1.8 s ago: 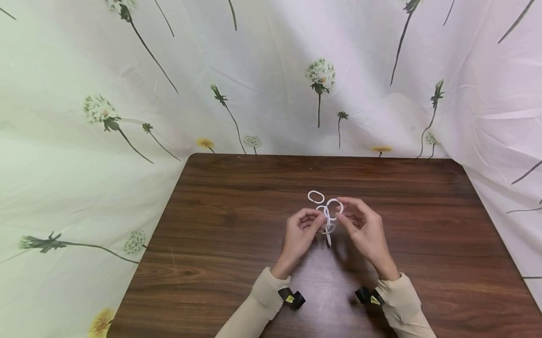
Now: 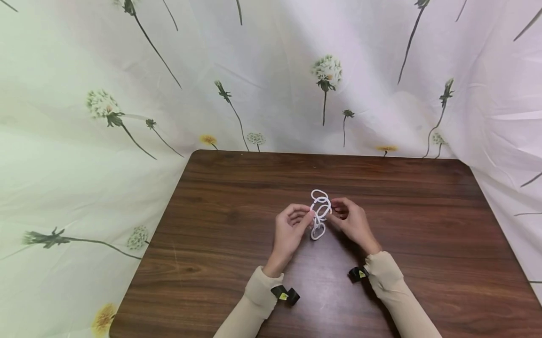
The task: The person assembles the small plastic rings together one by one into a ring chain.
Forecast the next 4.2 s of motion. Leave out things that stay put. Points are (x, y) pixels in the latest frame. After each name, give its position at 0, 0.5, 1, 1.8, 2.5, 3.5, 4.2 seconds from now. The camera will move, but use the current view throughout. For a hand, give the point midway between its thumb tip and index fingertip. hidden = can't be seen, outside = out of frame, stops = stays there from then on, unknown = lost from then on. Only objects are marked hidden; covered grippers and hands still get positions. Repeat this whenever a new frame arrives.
white plastic ring: (324, 208) (324, 210) (327, 213) (333, 217) (335, 220) (344, 205) (338, 201)
right hand: (318, 209) (314, 210) (314, 213) (318, 214) (328, 216) (339, 206) (334, 203)

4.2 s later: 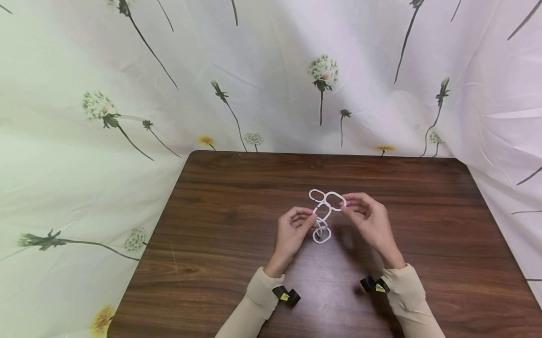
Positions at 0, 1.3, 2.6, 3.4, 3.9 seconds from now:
white plastic ring: (335, 201) (325, 202) (333, 201) (330, 206) (325, 210)
right hand: (331, 203) (321, 206) (330, 200) (325, 200) (320, 203)

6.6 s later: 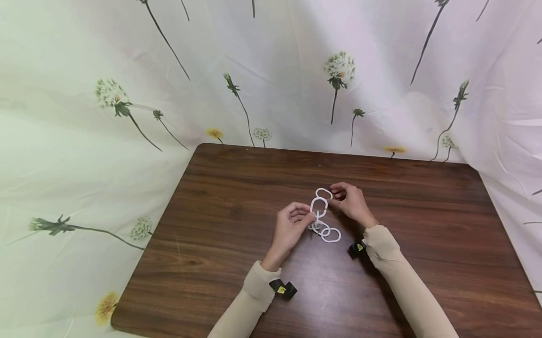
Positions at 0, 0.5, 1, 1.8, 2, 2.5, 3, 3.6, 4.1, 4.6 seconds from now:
white plastic ring: (324, 194) (324, 194) (324, 193) (328, 198) (329, 198) (334, 197) (336, 197) (336, 199) (332, 202) (331, 203)
right hand: (318, 194) (317, 194) (316, 194) (320, 195) (321, 196) (327, 195) (329, 195) (330, 197) (326, 200) (325, 200)

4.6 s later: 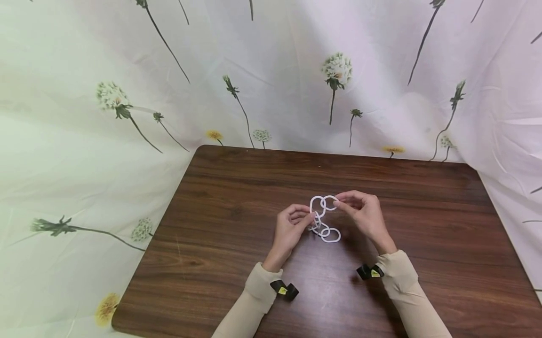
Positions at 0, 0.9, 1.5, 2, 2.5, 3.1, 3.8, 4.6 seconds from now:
white plastic ring chain: (324, 229) (324, 229) (323, 226) (323, 220) (327, 214) (331, 211) (336, 211) (342, 211)
white plastic ring: (318, 206) (320, 208) (320, 207) (323, 203) (327, 196) (335, 194) (342, 195) (354, 194)
white plastic ring: (329, 203) (332, 199) (332, 197) (330, 191) (335, 185) (342, 184) (351, 184) (366, 184)
left hand: (302, 213) (303, 212) (302, 208) (302, 204) (304, 216) (311, 225) (305, 227) (299, 230)
right hand: (324, 200) (327, 196) (327, 193) (326, 187) (330, 180) (337, 178) (345, 179) (361, 179)

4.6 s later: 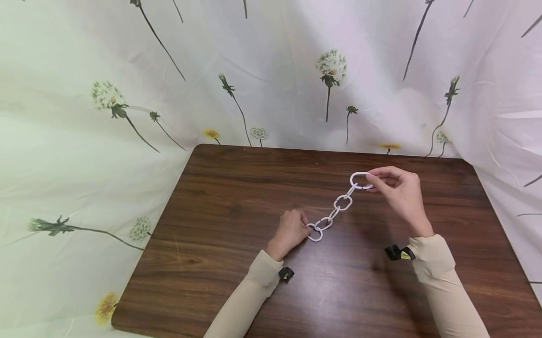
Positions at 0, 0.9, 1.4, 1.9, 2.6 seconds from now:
white plastic ring chain: (339, 207) (338, 203) (335, 199) (327, 201) (323, 198)
white plastic ring: (362, 180) (375, 184) (375, 190) (367, 196) (360, 198)
left hand: (296, 227) (284, 211) (277, 203) (272, 199) (268, 192)
right hand: (357, 175) (371, 179) (369, 186) (362, 191) (355, 193)

